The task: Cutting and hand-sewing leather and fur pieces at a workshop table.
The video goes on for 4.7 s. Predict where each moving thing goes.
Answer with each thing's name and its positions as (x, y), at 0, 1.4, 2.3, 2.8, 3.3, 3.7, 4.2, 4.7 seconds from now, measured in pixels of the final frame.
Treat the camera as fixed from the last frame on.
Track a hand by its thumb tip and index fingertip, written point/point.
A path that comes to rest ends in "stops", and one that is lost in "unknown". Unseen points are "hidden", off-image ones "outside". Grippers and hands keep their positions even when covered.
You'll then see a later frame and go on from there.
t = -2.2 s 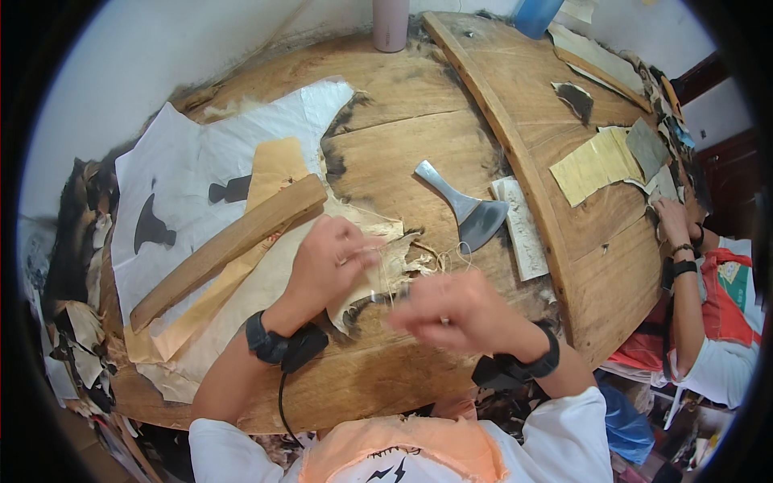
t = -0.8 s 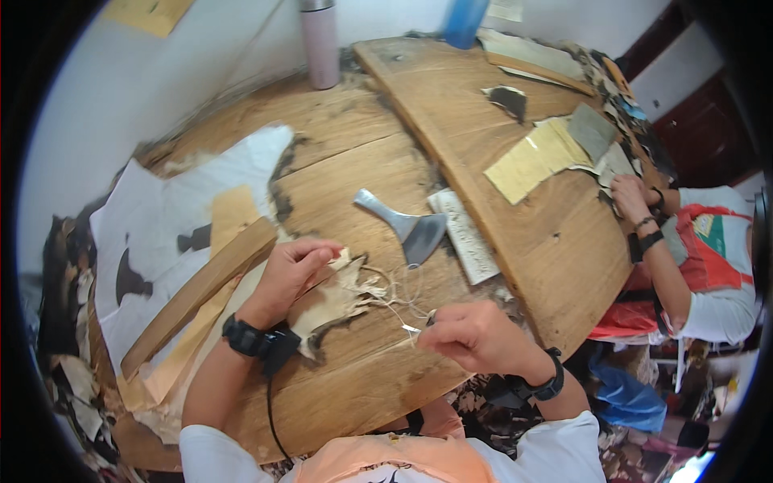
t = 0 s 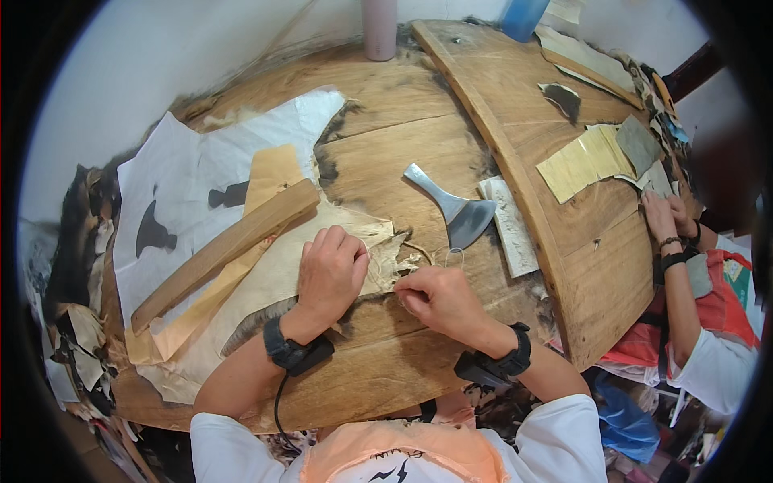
steel fan-bladed leather knife: (453, 208) (453, 208) (453, 208) (453, 208) (447, 193) (457, 195) (458, 222) (442, 223)
needle with white thread: (447, 261) (574, 327) (558, 285) stops
flat wooden slat: (225, 250) (225, 250) (225, 250) (225, 250) (223, 253) (189, 248) stops
white paper pattern with tan backing: (217, 211) (217, 211) (217, 211) (217, 211) (217, 211) (210, 224) (235, 240) (235, 240)
left hand: (365, 255)/(357, 253) (375, 242)/(375, 238) (391, 272)/(376, 223) (391, 274)/(378, 221) (229, 259)/(220, 229) (221, 231)/(219, 236) unknown
right hand: (407, 294)/(402, 290) (617, 299)/(619, 288) (409, 242)/(406, 238) (426, 223)/(427, 217) (454, 206)/(455, 186) (459, 202)/(465, 193) (457, 231)/(463, 224) (445, 235)/(447, 222)

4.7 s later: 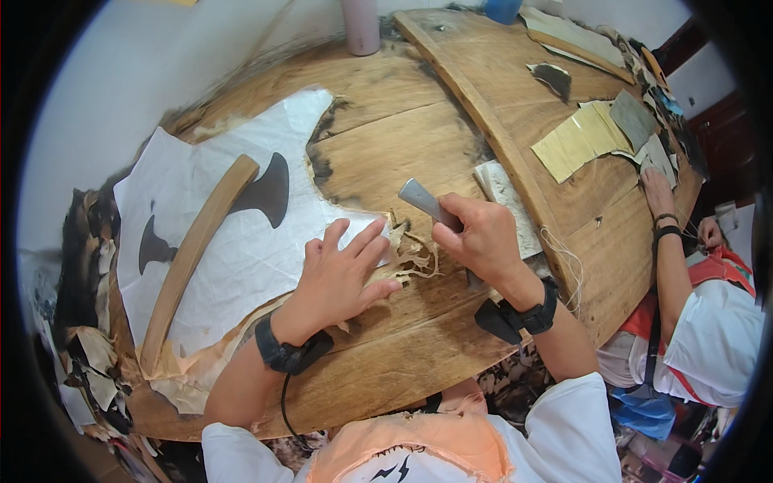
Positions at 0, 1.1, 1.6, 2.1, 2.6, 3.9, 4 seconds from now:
steel fan-bladed leather knife: (440, 213) (348, 248) (352, 244) (358, 240) (361, 260) (384, 269) (402, 255)
left hand: (392, 288)/(381, 243) (374, 250)/(378, 250) (379, 249)/(381, 250) (388, 246)/(384, 242) (390, 269)/(383, 266) (395, 340)/(401, 322) (380, 335)/(383, 319)
right hand: (444, 224)/(444, 211) (407, 226)/(405, 222) (400, 234)/(402, 228) (400, 240)/(402, 238) (414, 231)/(410, 224) (393, 302)/(378, 287) (402, 277)/(388, 265)

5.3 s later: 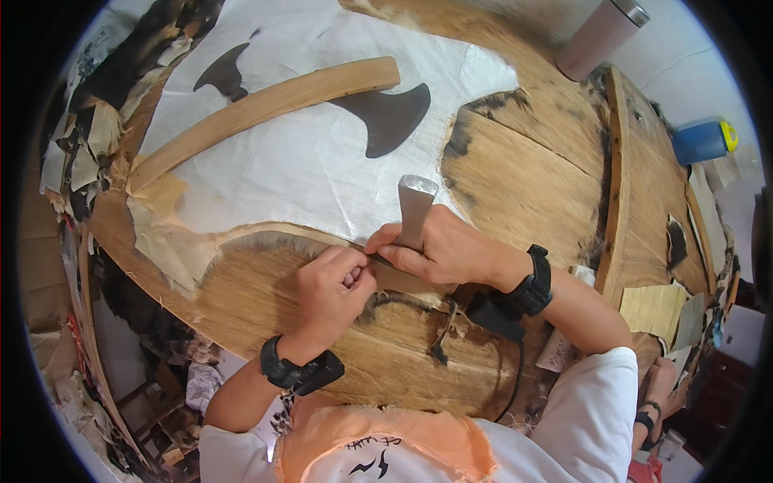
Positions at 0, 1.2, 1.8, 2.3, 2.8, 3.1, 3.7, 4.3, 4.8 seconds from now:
steel fan-bladed leather knife: (411, 235) (493, 270) (465, 246) (210, 164) (259, 115) (259, 123) (128, 167) stops
large cream fur hide: (260, 231) (260, 231) (213, 246) (163, 241) (153, 243) (144, 233) stops
small cream hide offcut: (396, 284) (403, 324) (346, 282) stops
left hand: (368, 270)/(364, 267) (377, 323)/(371, 328) (159, 266)/(164, 264) (159, 238)/(158, 230) (160, 235)/(160, 235) (150, 230)/(152, 227) (93, 205)/(94, 198) (93, 198)/(91, 199) (84, 202)/(84, 199)
right hand: (390, 252)/(377, 248) (467, 291)/(453, 286) (437, 246)/(427, 238) (218, 179)/(211, 164) (254, 129)/(256, 104) (263, 124)/(259, 104) (104, 225)/(100, 218) (102, 232)/(100, 223) (106, 239)/(99, 224)

